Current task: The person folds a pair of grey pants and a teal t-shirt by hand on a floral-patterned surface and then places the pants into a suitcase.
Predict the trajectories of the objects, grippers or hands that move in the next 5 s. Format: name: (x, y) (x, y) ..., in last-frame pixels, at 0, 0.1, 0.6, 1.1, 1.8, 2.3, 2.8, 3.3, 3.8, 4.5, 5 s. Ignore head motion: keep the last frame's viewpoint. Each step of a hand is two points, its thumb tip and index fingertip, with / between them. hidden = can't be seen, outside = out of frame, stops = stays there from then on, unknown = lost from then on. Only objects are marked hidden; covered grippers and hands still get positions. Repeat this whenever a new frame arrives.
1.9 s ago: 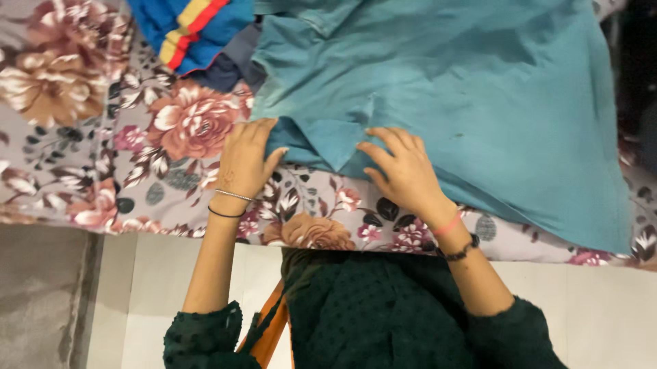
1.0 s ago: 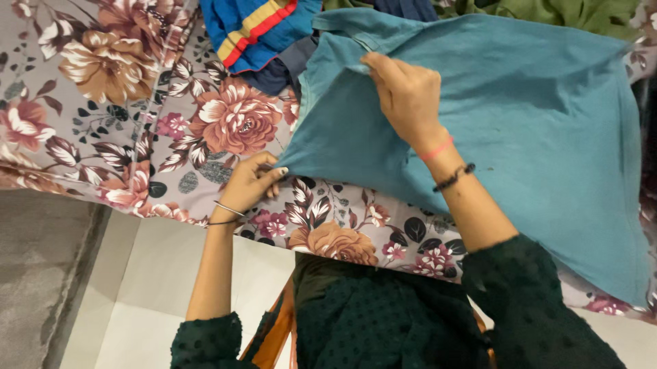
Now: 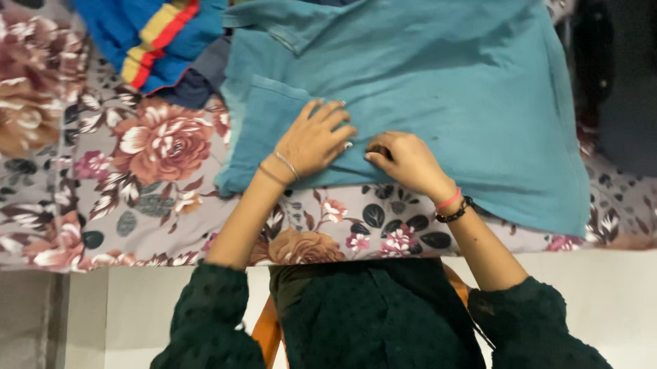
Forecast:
teal t-shirt: (400, 103) (406, 101) (415, 108) (404, 101) (415, 96) (416, 101) (402, 108) (399, 110) (394, 104) (388, 107) (394, 103)
left hand: (344, 143)/(343, 129) (355, 143)/(344, 128) (352, 138)/(332, 131) (344, 121)/(322, 120) (340, 112)/(325, 108) (340, 192)/(371, 164) (281, 201)/(310, 178) (220, 196)/(225, 181) (246, 207)/(229, 193) (232, 200)/(219, 201) (269, 159)/(277, 145)
right hand: (369, 157)/(371, 149) (382, 160)/(384, 152) (453, 199)/(455, 180) (572, 186)/(571, 179) (587, 120)/(589, 107) (589, 184)/(577, 162) (559, 187)/(552, 158) (327, 206)/(317, 183) (283, 110)/(280, 95) (259, 94)/(265, 78) (283, 99)/(276, 82)

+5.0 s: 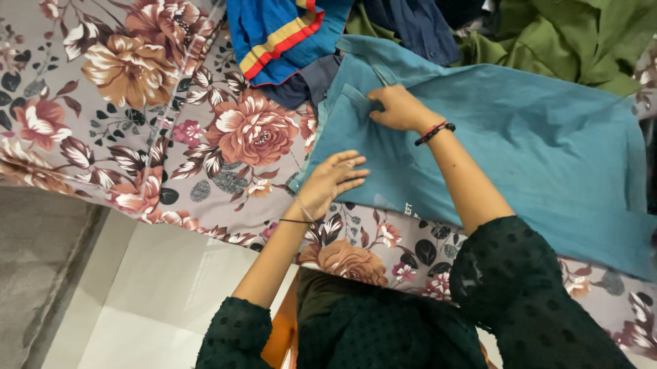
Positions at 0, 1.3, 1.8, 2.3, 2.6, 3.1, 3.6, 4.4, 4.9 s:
teal t-shirt: (483, 152) (486, 155) (490, 149) (483, 146) (482, 145) (479, 136) (483, 167) (483, 171) (488, 171)
left hand: (352, 168)/(360, 157) (337, 167)/(343, 148) (345, 138)/(341, 115) (333, 99)/(335, 83) (336, 97)/(339, 78) (320, 85)/(346, 85) (344, 104)/(337, 88) (353, 120)/(336, 111) (346, 121)/(328, 125)
right hand: (373, 118)/(371, 101) (390, 199)/(391, 171) (405, 154)/(409, 123) (404, 76)/(388, 54) (421, 29)/(416, 14) (382, 41)/(385, 31) (366, 163)/(361, 156) (388, 85)/(387, 82) (388, 90)/(393, 87)

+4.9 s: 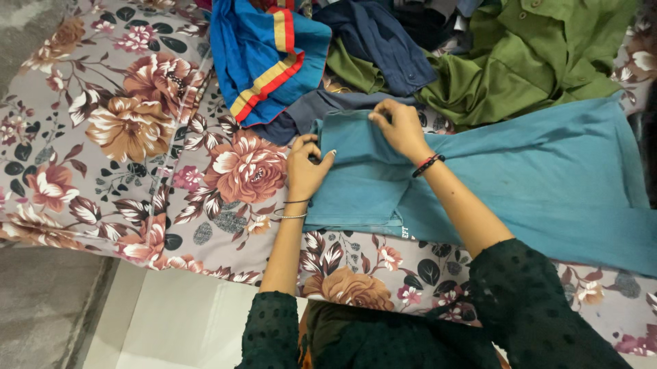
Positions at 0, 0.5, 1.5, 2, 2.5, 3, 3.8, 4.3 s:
teal t-shirt: (477, 184) (479, 187) (471, 193) (473, 194) (471, 194) (489, 198) (487, 186) (491, 194)
left hand: (334, 153)/(318, 159) (332, 158)/(321, 154) (417, 171)/(423, 166) (429, 174)/(428, 166) (492, 195)/(491, 172) (500, 201)/(496, 167) (362, 169)/(339, 165) (334, 224)/(359, 192)
right hand: (370, 119)/(375, 116) (405, 160)/(412, 142) (632, 172)/(630, 173) outside outside (592, 188)/(606, 166) (423, 233)/(427, 219) (432, 235)/(427, 222)

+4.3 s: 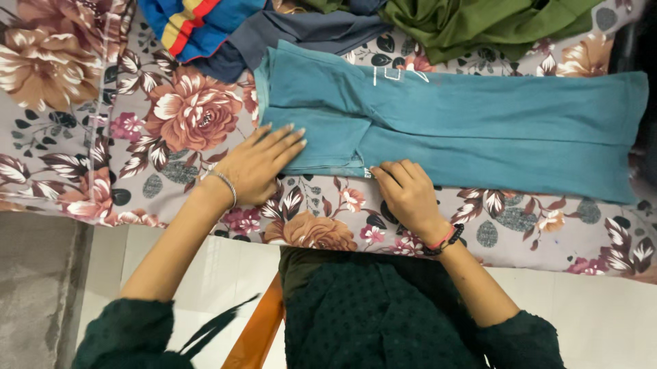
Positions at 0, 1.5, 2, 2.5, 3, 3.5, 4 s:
left hand: (277, 177)/(300, 139) (390, 196)/(427, 172) (431, 201)/(465, 174) (460, 163)/(458, 118) (463, 139)/(461, 98) (404, 126)/(422, 83) (287, 102)/(306, 77)
right hand: (380, 180)/(373, 166) (562, 191)/(561, 174) (612, 193)/(604, 182) (536, 131)/(576, 100) (527, 120)/(557, 86) (459, 127)/(477, 97) (368, 119)/(366, 94)

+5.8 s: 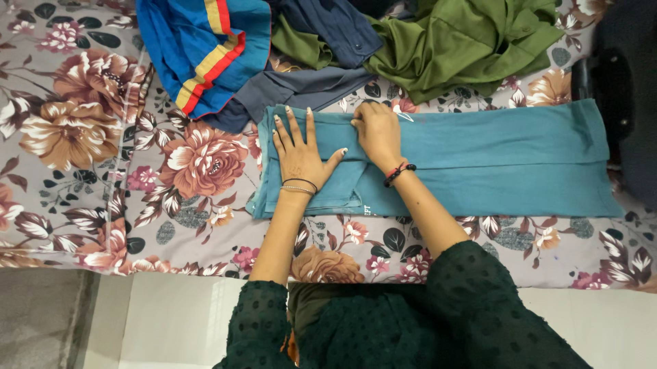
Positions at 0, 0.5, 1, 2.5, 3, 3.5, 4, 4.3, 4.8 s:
teal t-shirt: (433, 164) (429, 163) (426, 168) (399, 165) (401, 164) (380, 156) (347, 166) (337, 167) (336, 164)
left hand: (344, 151)/(306, 109) (341, 149)/(301, 110) (475, 173)/(472, 128) (495, 135)/(501, 129) (504, 151)/(497, 118) (360, 118)/(365, 92) (289, 138)/(296, 120) (272, 143)/(274, 125) (305, 136)/(297, 110)
right hand: (352, 120)/(359, 115) (442, 142)/(453, 111) (535, 139)/(567, 111) (504, 186)/(531, 153) (502, 185)/(519, 158) (365, 164)/(361, 129) (285, 176)/(280, 146) (264, 181)/(264, 151) (328, 149)/(330, 123)

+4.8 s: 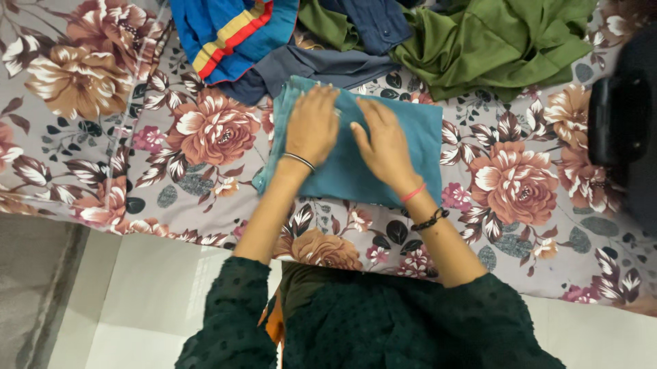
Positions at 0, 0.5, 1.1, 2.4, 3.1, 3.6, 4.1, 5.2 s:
teal t-shirt: (357, 146) (353, 148) (352, 145) (353, 148) (347, 147) (311, 132) stops
left hand: (329, 114)/(325, 86) (332, 132)/(305, 97) (318, 205)/(336, 166) (367, 164)/(343, 125) (348, 134)/(362, 121) (284, 137)/(296, 116) (272, 149)/(262, 131) (308, 190)/(312, 173)
right hand: (352, 129)/(358, 103) (402, 154)/(418, 119) (388, 213)/(381, 183) (427, 159)/(438, 157) (416, 143)/(414, 120) (298, 135)/(306, 102) (278, 145)/(285, 113) (327, 135)/(332, 112)

